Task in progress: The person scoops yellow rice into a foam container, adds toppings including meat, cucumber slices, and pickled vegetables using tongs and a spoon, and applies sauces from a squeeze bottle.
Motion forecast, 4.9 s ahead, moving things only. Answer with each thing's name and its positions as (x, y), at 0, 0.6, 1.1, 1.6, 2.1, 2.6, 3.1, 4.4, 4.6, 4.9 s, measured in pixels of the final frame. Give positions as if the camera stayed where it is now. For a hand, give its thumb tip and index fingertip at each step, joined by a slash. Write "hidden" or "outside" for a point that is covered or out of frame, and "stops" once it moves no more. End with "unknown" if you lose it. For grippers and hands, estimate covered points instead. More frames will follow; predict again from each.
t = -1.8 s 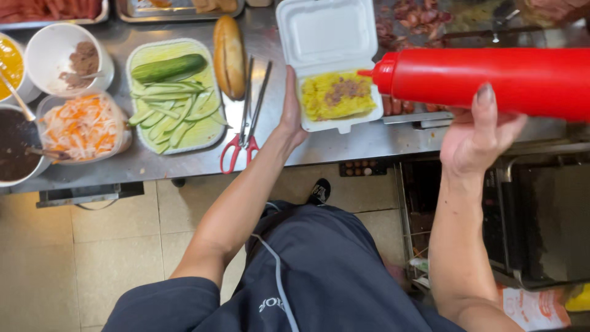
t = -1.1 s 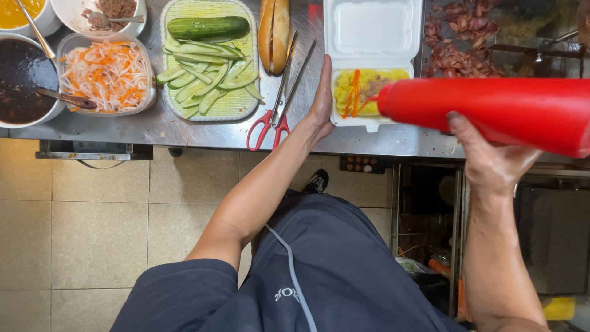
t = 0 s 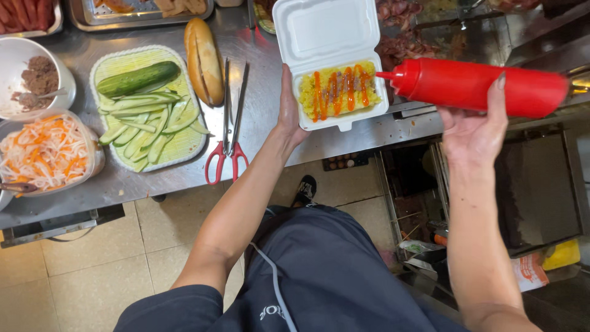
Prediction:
open white foam box with yellow rice: (333, 63) (302, 67) (290, 94) (267, 96) stops
red squeeze bottle: (478, 88) (516, 97) (476, 114) stops
red-handled scissors: (226, 148) (226, 148) (226, 148) (226, 148) (226, 148) (228, 143) (238, 157) (300, 145) (313, 144) (320, 149)
cucumber slice: hidden hidden hidden hidden hidden (199, 107) (202, 114) (262, 102) (281, 112) (279, 111)
left hand: (285, 67)/(323, 63) (257, 82)/(288, 75) (251, 99)/(272, 100) (245, 117)/(249, 125) (196, 125)/(184, 117) (194, 126)/(187, 117) (202, 127)/(193, 127) (245, 115)/(246, 111) (267, 122)/(267, 120) (264, 121)/(264, 118)
right hand: (502, 85)/(487, 74) (507, 101)/(456, 114) (427, 96)/(412, 93) (336, 74)/(343, 59) (244, 162)/(241, 154) (225, 167)/(223, 155) (243, 184)/(248, 149) (313, 148)/(298, 158) (320, 146)/(310, 157) (328, 150)/(316, 164)

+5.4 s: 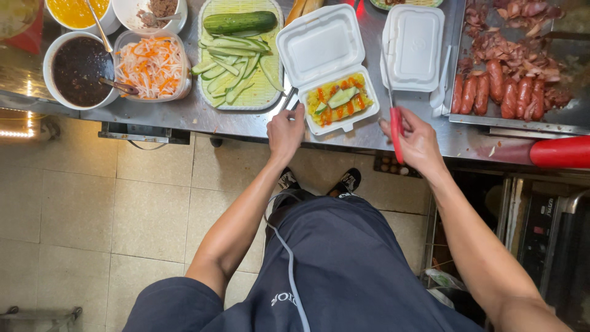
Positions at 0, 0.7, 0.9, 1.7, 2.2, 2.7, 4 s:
open white foam box with yellow rice: (329, 76) (301, 48) (240, 40) (72, 96) (74, 120) (84, 132) (85, 133)
red-handled scissors: (394, 109) (379, 71) (350, 88) (361, 89) stops
metal tongs: (289, 101) (289, 101) (289, 101) (312, 79) (183, 67) (155, 66) (115, 67)
cucumber slice: (341, 98) (312, 76) (259, 65) (105, 107) (106, 129) (114, 137) (116, 135)
left hand: (304, 104)/(301, 114) (261, 77)/(284, 67) (211, 76)/(240, 59) (73, 142)/(102, 107) (83, 162)/(105, 129) (95, 171)/(112, 140) (98, 168)/(118, 137)
right hand: (381, 124)/(388, 109) (364, 90)/(375, 75) (343, 105)/(364, 84) (306, 90)/(319, 70) (224, 71)/(221, 51) (193, 59)/(186, 46) (176, 55)/(171, 37)

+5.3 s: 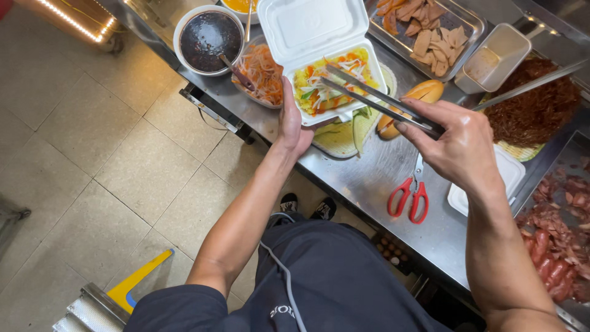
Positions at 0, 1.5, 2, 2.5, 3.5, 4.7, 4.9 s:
open white foam box with yellow rice: (324, 53) (347, 13) (347, 17) (353, 26) (332, 8) outside outside
metal tongs: (383, 100) (398, 39) (443, 46) (452, 46) (444, 62) outside (379, 1)
bunch of pickled carrot and daikon shreds: (334, 81) (347, 43) (366, 39) (364, 49) (324, 46) (285, 19) (289, 36)
pink meat slice with orange rind: hidden (354, 12) (345, 44) (348, 50) (324, 37) (271, 24) (284, 31)
pale pork roll slice: hidden hidden (429, 29) (408, 14) (347, 32) (291, 15) (305, 24)
left hand: (283, 79)/(314, 69) (310, 32)/(338, 32) (309, 35)/(334, 37) (314, 36)/(340, 40) (287, 27)/(313, 23) (233, 18)/(260, 13) (248, 22)/(273, 18)
right hand: (402, 126)/(406, 98) (416, 74)/(418, 63) (442, 67)/(454, 60) (461, 79)/(461, 70) (442, 96)/(457, 87) (371, 16)/(381, 12) (387, 26)/(397, 22)

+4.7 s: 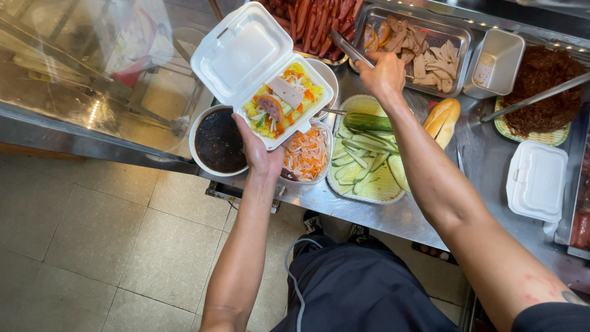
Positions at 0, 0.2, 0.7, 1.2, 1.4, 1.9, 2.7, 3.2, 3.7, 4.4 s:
open white foam box with yellow rice: (263, 77) (284, 78) (416, 124) (446, 180) (445, 189) (429, 193) (457, 204) stops
red-handled scissors: (461, 164) (461, 164) (461, 164) (461, 164) (461, 164) (461, 164) (461, 164) (461, 164) (494, 206) (550, 310)
metal tongs: (353, 51) (379, 56) (566, 209) outside outside outside outside outside stops
bunch of pickled carrot and daikon shreds: (282, 98) (292, 114) (412, 145) (431, 193) (437, 200) (419, 200) (426, 202) (430, 204) (430, 204) hidden
pink meat slice with orange rind: (270, 108) (290, 112) (411, 160) (448, 221) (446, 227) (424, 215) hidden hidden (452, 237) (452, 237)
pale pork roll slice: (287, 92) (308, 98) (442, 157) (476, 217) (473, 227) (447, 218) (485, 248) stops
red sausage strips: (327, 44) (342, 44) (452, 142) (459, 115) (476, 120) (517, 173) (442, 182) (416, 186) (409, 189) (427, 189)
left hand: (233, 117)/(253, 97) (251, 117)/(269, 99) (351, 137)/(375, 128) (379, 192)/(396, 178) (383, 198)/(398, 187) (377, 188)/(386, 194) (436, 191)/(431, 182) (411, 192)/(407, 184) (402, 191)/(397, 185) (418, 188)/(416, 183)
right hand: (360, 63)/(367, 54) (383, 72)/(389, 64) (474, 205)/(467, 193) (470, 175)/(467, 163) (484, 183)/(480, 170) (524, 246)/(522, 229) (479, 247)/(476, 230) (466, 211)/(484, 201) (448, 193)/(458, 172) (466, 253)/(438, 250)

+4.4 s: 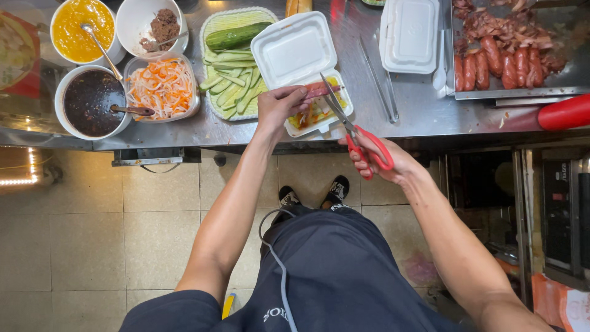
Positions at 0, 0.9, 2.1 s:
red-handled scissors: (351, 131) (336, 140) (364, 81)
left hand: (301, 90)/(303, 87) (304, 94)/(306, 94) (279, 99)/(290, 99)
right hand: (358, 133)/(342, 143) (342, 140)/(331, 151) (357, 86)/(356, 80)

